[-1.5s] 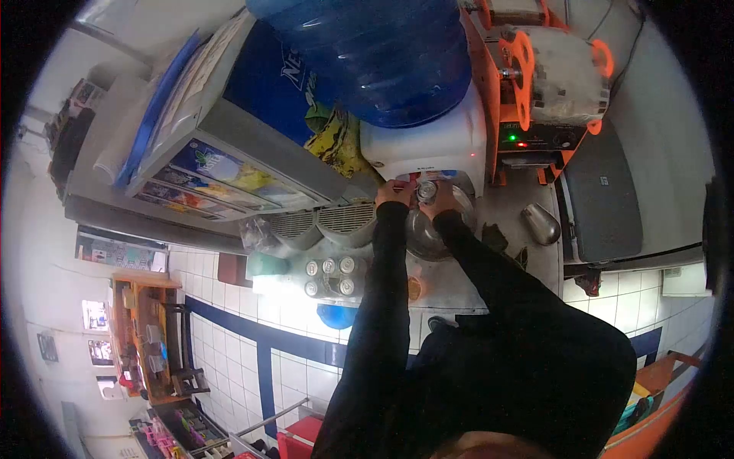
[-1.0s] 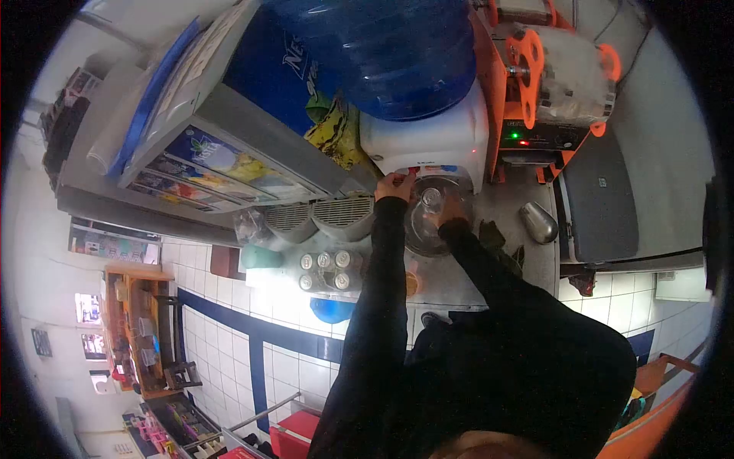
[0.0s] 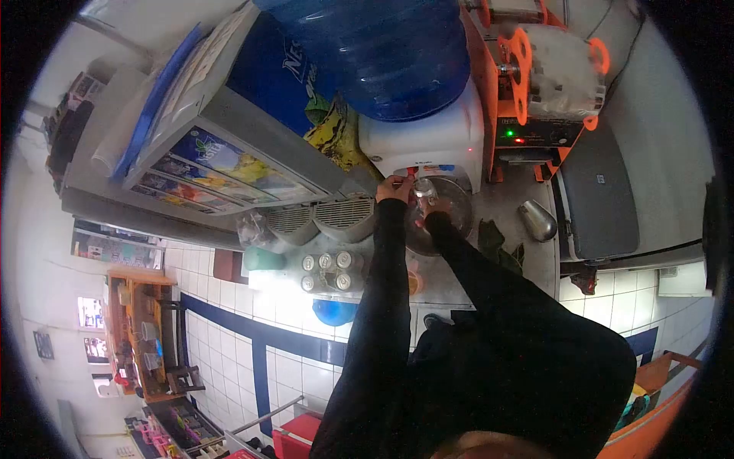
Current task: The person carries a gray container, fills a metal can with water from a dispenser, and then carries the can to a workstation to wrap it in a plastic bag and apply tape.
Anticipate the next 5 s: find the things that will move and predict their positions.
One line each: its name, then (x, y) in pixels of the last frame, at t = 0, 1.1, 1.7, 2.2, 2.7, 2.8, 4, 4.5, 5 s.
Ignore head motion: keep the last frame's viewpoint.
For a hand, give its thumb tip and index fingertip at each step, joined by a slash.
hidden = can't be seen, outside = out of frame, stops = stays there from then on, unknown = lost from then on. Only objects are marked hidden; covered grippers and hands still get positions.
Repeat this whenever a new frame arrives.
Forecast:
silver metal can: (425, 192) (426, 193) (413, 197) (430, 215) (436, 216) (432, 220) (436, 213) (425, 218) (417, 211)
left hand: (408, 172)/(404, 178) (408, 174)/(405, 178) (373, 218)/(376, 214) (360, 312)/(362, 306) (353, 323)/(354, 317) (350, 325)/(352, 319) (345, 345)/(343, 337) unknown
right hand: (422, 194)/(437, 196) (423, 202)/(436, 198) (414, 204)/(426, 180) (441, 214)/(435, 208) (438, 221)/(445, 205) (441, 220)/(440, 205) (456, 211)/(454, 203) (429, 211)/(434, 200) (419, 228)/(418, 198)

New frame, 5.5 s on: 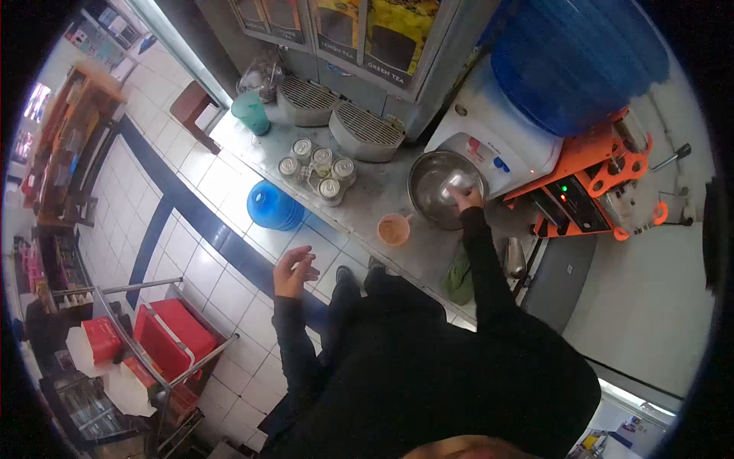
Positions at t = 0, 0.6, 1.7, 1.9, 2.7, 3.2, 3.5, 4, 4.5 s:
silver metal can: (458, 185) (459, 184) (453, 188) (453, 192) (442, 192) (447, 192) (451, 187) (449, 189) (457, 187)
left hand: (306, 254)/(307, 244) (304, 252)/(304, 243) (302, 258)/(301, 247) (297, 260)/(297, 248) stops
right hand: (447, 184)/(460, 183) (449, 188)/(462, 184) (449, 183)/(462, 174) (444, 193)/(456, 180) (438, 199)/(440, 176) (445, 201)/(439, 179) (450, 197)/(453, 174) (446, 196)/(452, 177) (449, 196)/(462, 178)

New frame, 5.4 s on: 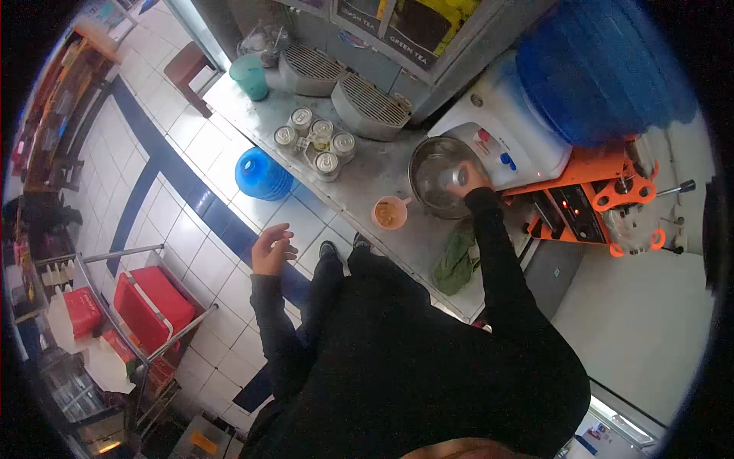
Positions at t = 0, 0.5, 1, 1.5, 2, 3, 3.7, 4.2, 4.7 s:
silver metal can: (455, 177) (464, 172) (473, 154) (143, 196) (63, 173) hidden hidden hidden hidden
left hand: (284, 238)/(286, 223) (280, 238)/(283, 226) (284, 356)/(286, 361) (189, 283)/(190, 282) (170, 304)/(172, 304) (74, 237)/(77, 238) (67, 223)/(68, 223) (19, 219)/(21, 218) unknown
right hand: (449, 187)/(461, 167) (460, 178)/(474, 160) (486, 158)/(453, 157) (133, 177)/(146, 182) (59, 161)/(64, 169) unknown

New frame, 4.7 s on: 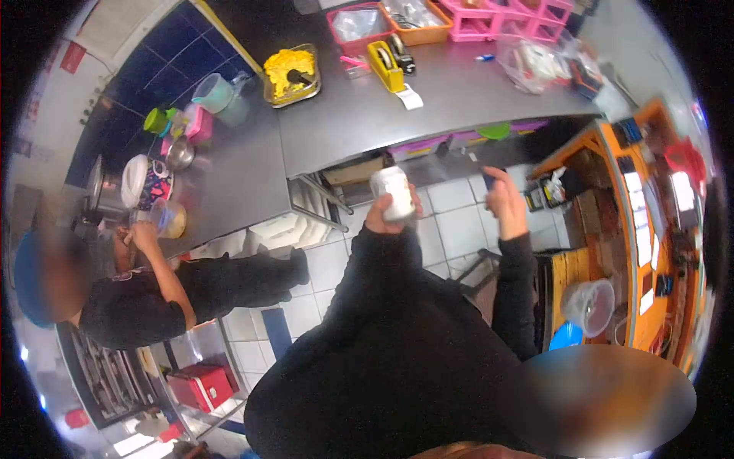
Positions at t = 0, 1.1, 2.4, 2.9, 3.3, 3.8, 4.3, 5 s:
silver metal can: (393, 193) outside (315, 45) (297, 65) (302, 63) (309, 69) stops
left hand: (388, 194)/(411, 183) (406, 36)/(383, 30) (299, 103)/(300, 103) (290, 129)/(287, 127) (295, 131)/(293, 129) (308, 132)/(303, 132) (327, 123)/(325, 124) (453, 42)/(450, 45)
right hand: (496, 182)/(488, 171) (500, 61)/(497, 67) (468, 58)/(464, 63) (459, 57)/(456, 64) (464, 58)/(462, 67) (465, 61)/(462, 68) (474, 64)/(472, 68) (533, 73)/(536, 64)

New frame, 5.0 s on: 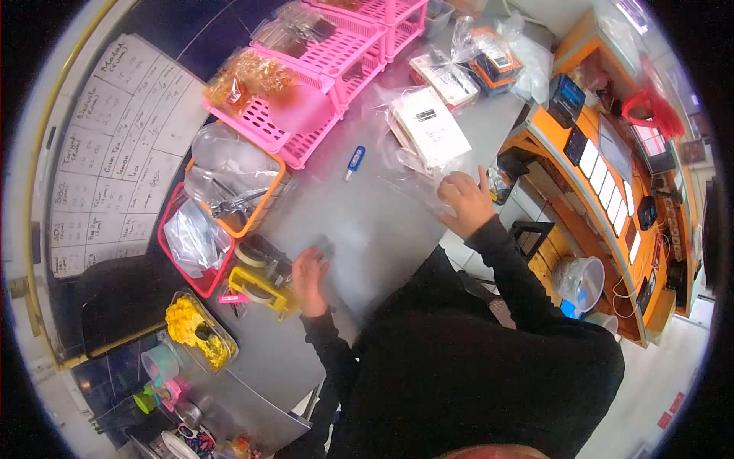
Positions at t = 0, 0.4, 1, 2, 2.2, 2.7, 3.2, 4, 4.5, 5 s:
silver metal can: outside outside outside outside outside outside outside (282, 394) (275, 422) (262, 423)
clear plastic bag with a white box: (424, 135) (428, 133) (437, 127) (393, 205) (392, 219) (388, 210) (377, 237) (377, 220) stops
left hand: (313, 260)/(310, 246) (368, 203)/(359, 192) (401, 96)/(391, 80) (356, 238)/(326, 221) (354, 259)/(328, 239) (355, 297)/(343, 275) (291, 379)/(267, 377) (298, 388)/(270, 388) (330, 379)/(276, 360) (307, 368)/(258, 343)
right hand: (446, 211)/(445, 193) (468, 203)/(472, 188) (508, 167)/(508, 153) (436, 110)/(429, 118) (412, 176)/(413, 169) (425, 193)/(417, 188) (395, 242)/(374, 239) (347, 258)/(336, 255) (327, 369)/(292, 362) (325, 358)/(295, 351)

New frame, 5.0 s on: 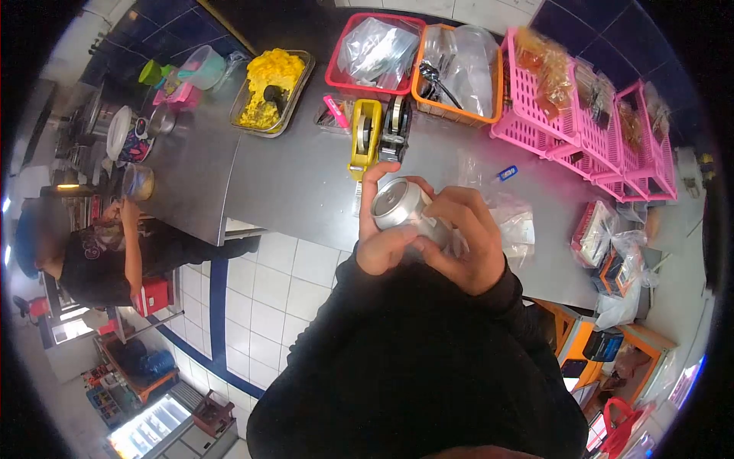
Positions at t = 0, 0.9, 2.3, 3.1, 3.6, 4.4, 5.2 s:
silver metal can: (409, 213) (393, 193) (473, 216) (498, 293) (599, 314) (488, 269) (502, 212)
clear plastic bag with a white box: (508, 227) (508, 227) (508, 227) (508, 227) (508, 227) (481, 244) (485, 236)
left hand: (414, 228)/(396, 160) (417, 224)/(394, 157) (441, 224)/(435, 177) (474, 280)/(453, 241) (545, 288)/(539, 233) (499, 191)/(504, 181) (470, 183)/(464, 188)
right hand: (423, 241)/(432, 208) (425, 233)/(440, 201) (463, 239)/(472, 224) (528, 326)/(528, 328) (517, 302)/(555, 236) (516, 250)/(498, 201) (500, 202)/(503, 171)

